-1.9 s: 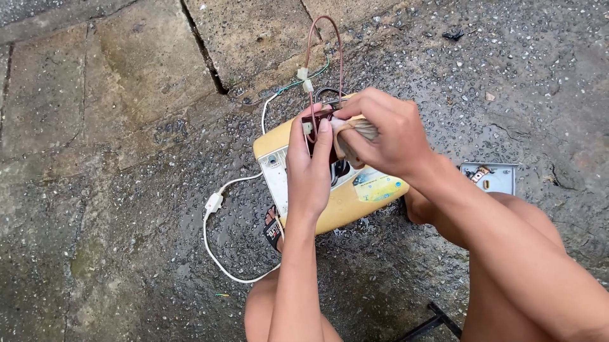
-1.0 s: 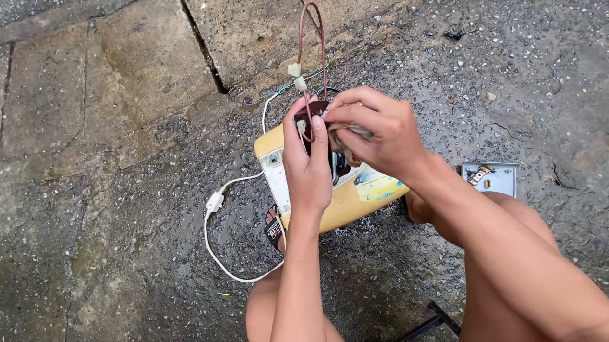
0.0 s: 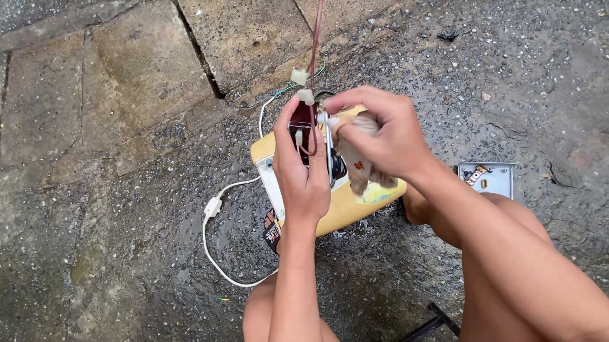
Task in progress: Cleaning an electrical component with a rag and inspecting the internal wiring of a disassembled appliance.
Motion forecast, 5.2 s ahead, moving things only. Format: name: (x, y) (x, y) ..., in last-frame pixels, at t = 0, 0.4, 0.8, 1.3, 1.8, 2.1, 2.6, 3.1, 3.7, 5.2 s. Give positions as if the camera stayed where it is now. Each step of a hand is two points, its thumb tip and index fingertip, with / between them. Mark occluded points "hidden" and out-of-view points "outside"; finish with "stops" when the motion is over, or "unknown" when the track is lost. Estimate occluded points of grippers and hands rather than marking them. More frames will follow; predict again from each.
dark red electrical component with wires: (304, 128) (307, 129) (303, 126) (307, 133) (308, 138) (311, 158) (318, 206) (291, 151) (315, 133) (313, 116)
stained beige rag: (362, 157) (351, 136) (348, 161) (347, 153) (361, 159) (365, 143) (386, 130) (400, 120) (362, 159) (359, 148)
left hand: (316, 130)/(299, 97) (321, 131)/(302, 99) (319, 127)/(299, 95) (308, 126)/(301, 102) (316, 134)/(310, 114) (319, 144)/(318, 133) (328, 189)/(328, 195) (266, 125)/(294, 118) (286, 110)/(306, 107) (295, 119)/(303, 117)
right hand: (340, 124)/(327, 105) (331, 123)/(327, 113) (328, 128)/(326, 111) (331, 122)/(326, 128) (344, 115)/(336, 96) (353, 109)/(343, 110) (375, 101)/(366, 102) (415, 66)/(381, 76) (328, 139)/(316, 101) (341, 124)/(324, 87)

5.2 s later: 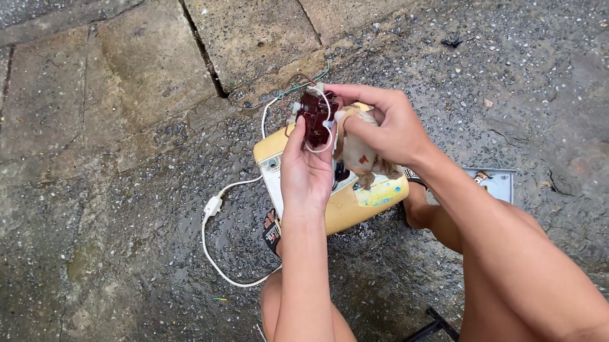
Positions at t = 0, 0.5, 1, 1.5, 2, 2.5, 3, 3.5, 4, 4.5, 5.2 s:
dark red electrical component with wires: (317, 117) (318, 110) (311, 107) (308, 103) (315, 109) (314, 110) (304, 109) (306, 109) (309, 112) (303, 111) (304, 106)
stained beige rag: (362, 150) (364, 141) (358, 148) (368, 145) (352, 158) (354, 170) (357, 158) (359, 155) (353, 163) stops
left hand: (299, 119)/(306, 118) (299, 117)/(305, 113) (294, 117)/(297, 114) (292, 110)/(285, 103) (318, 117)/(296, 102) (325, 118)/(297, 96) (316, 120)/(288, 99) (312, 120)/(290, 97) (312, 120)/(291, 100) (298, 117)/(285, 101) (295, 115)/(283, 99)
right hand: (345, 126)/(329, 88) (360, 115)/(338, 84) (352, 123)/(333, 89) (357, 104)/(342, 81) (342, 122)/(335, 82) (337, 120)/(324, 82) (343, 123)/(323, 88) (332, 125)/(329, 95) (333, 127)/(325, 96) (333, 125)/(328, 98) (333, 127)/(322, 95)

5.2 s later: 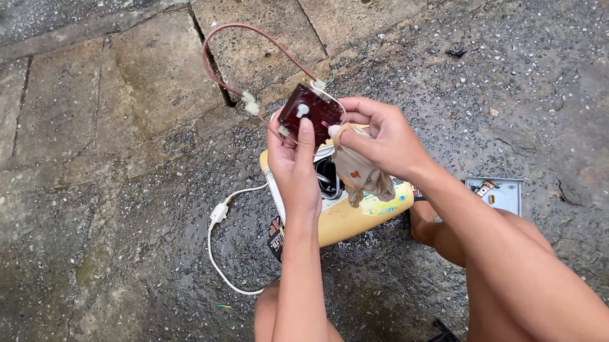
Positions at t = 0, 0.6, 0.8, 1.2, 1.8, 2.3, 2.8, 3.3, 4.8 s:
dark red electrical component with wires: (310, 115) (313, 129) (311, 129) (303, 142) (321, 155) (299, 136) (319, 136) (310, 137) (303, 125)
stained beige rag: (360, 169) (372, 142) (388, 140) (387, 151) (371, 117) (327, 146) (342, 126) (332, 139) (326, 139)
left hand: (302, 124)/(291, 108) (291, 121)/(287, 116) (278, 123)/(289, 110) (265, 130)/(297, 120) (294, 134)/(319, 122) (281, 124)/(306, 115) (289, 132)/(308, 116) (303, 132)/(300, 113) (296, 126)/(289, 112)
right hand: (338, 135)/(328, 104) (405, 83)/(350, 109) (436, 55)/(394, 87) (425, 88)/(371, 114) (386, 101)/(362, 85) (321, 161)/(315, 128) (338, 135)/(327, 113) (321, 140)/(323, 101) (317, 131)/(309, 122)

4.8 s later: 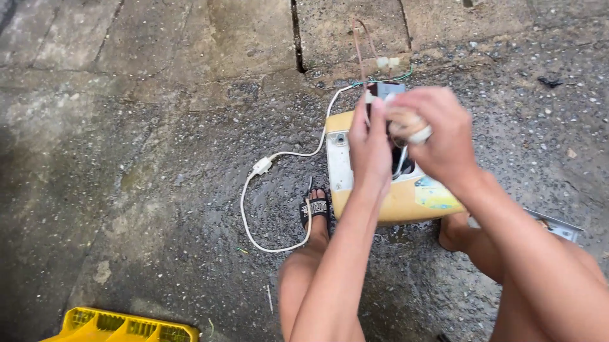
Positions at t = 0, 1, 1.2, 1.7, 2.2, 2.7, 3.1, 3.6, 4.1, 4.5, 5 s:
dark red electrical component with wires: (384, 106) (396, 108) (387, 108) (388, 110) (389, 110) (388, 113) (392, 120) (389, 118) (394, 115) (396, 119) (386, 125)
stained beige rag: (407, 124) (410, 135) (410, 134) (409, 140) (415, 137) (418, 125) (416, 132) (415, 137) (414, 141) (414, 151) (411, 150)
left hand: (380, 105)/(372, 91) (382, 104)/(373, 87) (382, 105)/(373, 88) (383, 108)/(374, 90) (384, 108)/(373, 89) (380, 111)/(372, 92) (383, 115)/(376, 97) (382, 116)/(373, 98) (388, 116)/(377, 98) (389, 119)/(380, 101) (379, 126)/(371, 110)
right hand: (400, 115)/(397, 103) (404, 125)/(400, 113) (414, 121)/(406, 106) (406, 126)/(402, 114) (408, 127)/(406, 116) (409, 122)/(406, 113) (412, 120)/(408, 112) (412, 127)/(407, 118) (413, 130)/(404, 120) (413, 139)/(404, 127) (414, 143)/(403, 128)

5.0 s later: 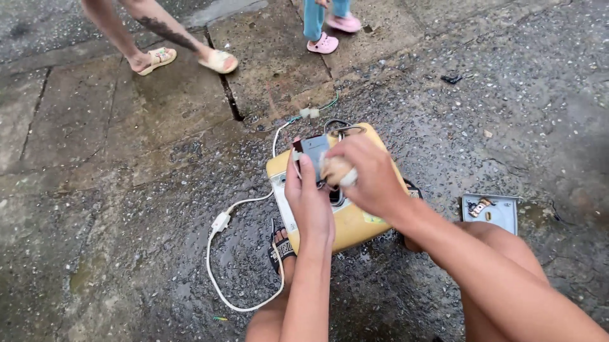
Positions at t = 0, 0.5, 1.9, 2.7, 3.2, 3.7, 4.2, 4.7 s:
stained beige rag: (338, 171) (337, 172) (343, 163) (334, 174) (335, 175) (336, 173) (335, 181) (379, 141)
right hand: (340, 164)/(324, 154) (336, 163)/(327, 155) (338, 161)/(327, 154) (332, 167)/(322, 160) (333, 169)/(325, 159) (336, 165)/(326, 154) (336, 171)/(325, 160) (379, 122)/(378, 114)

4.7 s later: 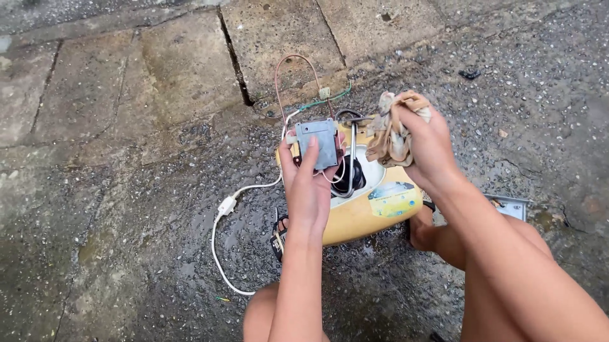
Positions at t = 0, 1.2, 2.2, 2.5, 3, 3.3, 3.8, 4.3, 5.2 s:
dark red electrical component with wires: (317, 144) (314, 162) (314, 145) (316, 145) (320, 144) (324, 150) (327, 148) (318, 149) (314, 150)
stained beige rag: (394, 130) (385, 113) (332, 175) (338, 164) (346, 143) (358, 136) (343, 136) (374, 130) (353, 161)
left hand: (314, 141)/(299, 133) (278, 136)/(318, 125) (293, 139)/(308, 124) (300, 141)/(312, 125) (301, 139)/(307, 120) (293, 139)/(309, 121) (314, 135)/(318, 117) (284, 132)/(311, 116) (279, 130)/(307, 118)
right hand: (396, 110)/(395, 102) (396, 95)/(377, 89) (333, 172)/(314, 161) (334, 160)/(328, 150) (336, 141)/(334, 138) (341, 133)/(342, 128) (328, 129)/(326, 126) (350, 131)/(352, 117) (339, 166)/(337, 160)

